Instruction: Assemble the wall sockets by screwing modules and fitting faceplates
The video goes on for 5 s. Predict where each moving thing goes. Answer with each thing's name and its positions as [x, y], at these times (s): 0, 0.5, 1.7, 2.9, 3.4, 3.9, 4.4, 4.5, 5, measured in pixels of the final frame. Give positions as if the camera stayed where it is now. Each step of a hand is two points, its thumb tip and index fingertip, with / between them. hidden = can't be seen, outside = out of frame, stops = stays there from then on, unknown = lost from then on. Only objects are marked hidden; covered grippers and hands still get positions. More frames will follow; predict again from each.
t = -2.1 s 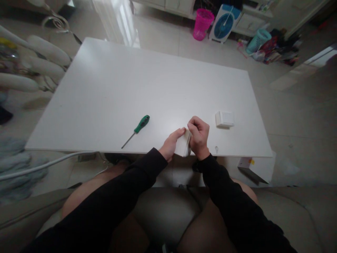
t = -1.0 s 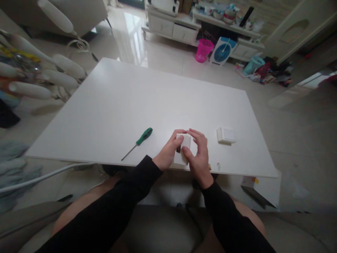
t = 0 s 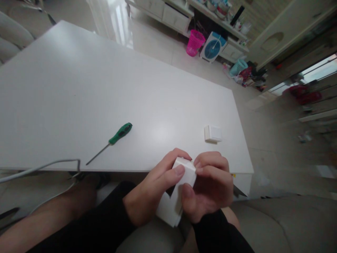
left hand: [188, 165]/[191, 165] [189, 164]/[192, 168] [188, 160]/[181, 169] [189, 166]/[184, 178] [189, 162]/[179, 171] [187, 160]/[182, 171] unknown
right hand: [188, 179]/[199, 177] [192, 178]/[197, 179] [197, 185]/[187, 180] [198, 187]/[190, 185] [197, 184]/[186, 178] [196, 178]/[186, 179] [203, 176]/[190, 179] [204, 177]/[191, 179] [202, 176]/[192, 182]

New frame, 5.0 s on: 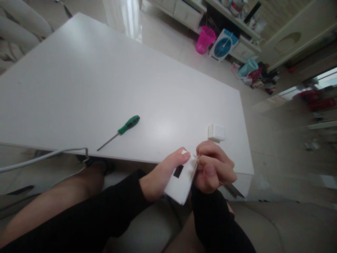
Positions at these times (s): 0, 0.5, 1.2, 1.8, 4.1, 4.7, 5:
white wall socket box with five-hole faceplate: [182, 178] [183, 179] [181, 175] [185, 188] [181, 178] [186, 189] [183, 194]
left hand: [196, 152]/[184, 163] [197, 152]/[185, 164] [193, 151]/[186, 162] [197, 163]/[194, 173] unknown
right hand: [205, 164]/[195, 170] [204, 166]/[195, 169] [200, 164]/[192, 165] [213, 190]/[196, 179] [200, 157]/[191, 166] [218, 174]/[202, 180] [223, 179]/[204, 172]

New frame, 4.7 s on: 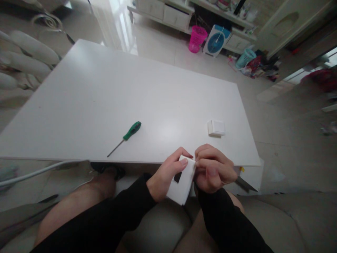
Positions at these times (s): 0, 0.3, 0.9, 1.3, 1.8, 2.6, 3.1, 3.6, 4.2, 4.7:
white wall socket box with five-hole faceplate: [182, 180] [178, 183] [173, 157] [174, 151] [174, 150] [163, 143] [164, 142] [162, 137] [172, 145] [169, 147]
left hand: [190, 157]/[190, 163] [184, 155]/[191, 160] [169, 167]/[179, 132] [172, 166]/[177, 130] [171, 160]/[176, 129] [150, 124]/[177, 124] [151, 122]/[172, 121] [160, 141]/[166, 115] [168, 156]/[179, 126] [165, 151]/[178, 127]
right hand: [206, 164]/[194, 171] [210, 167]/[194, 163] [181, 175]/[189, 149] [174, 172]/[185, 145] [176, 166]/[182, 146] [169, 162]/[181, 135] [163, 159]/[181, 125] [164, 150]/[177, 128] [187, 140]/[187, 138] [185, 140]/[184, 140]

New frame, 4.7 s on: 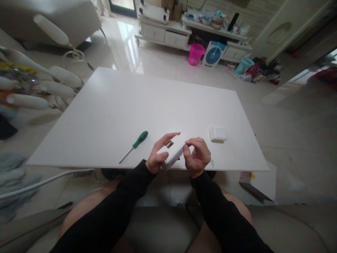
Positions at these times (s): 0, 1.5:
white wall socket box with five-hole faceplate: [172, 151] [172, 161]
left hand: [169, 154]/[179, 134] [177, 142]/[180, 142]
right hand: [186, 145]/[185, 145] [175, 155]/[176, 156]

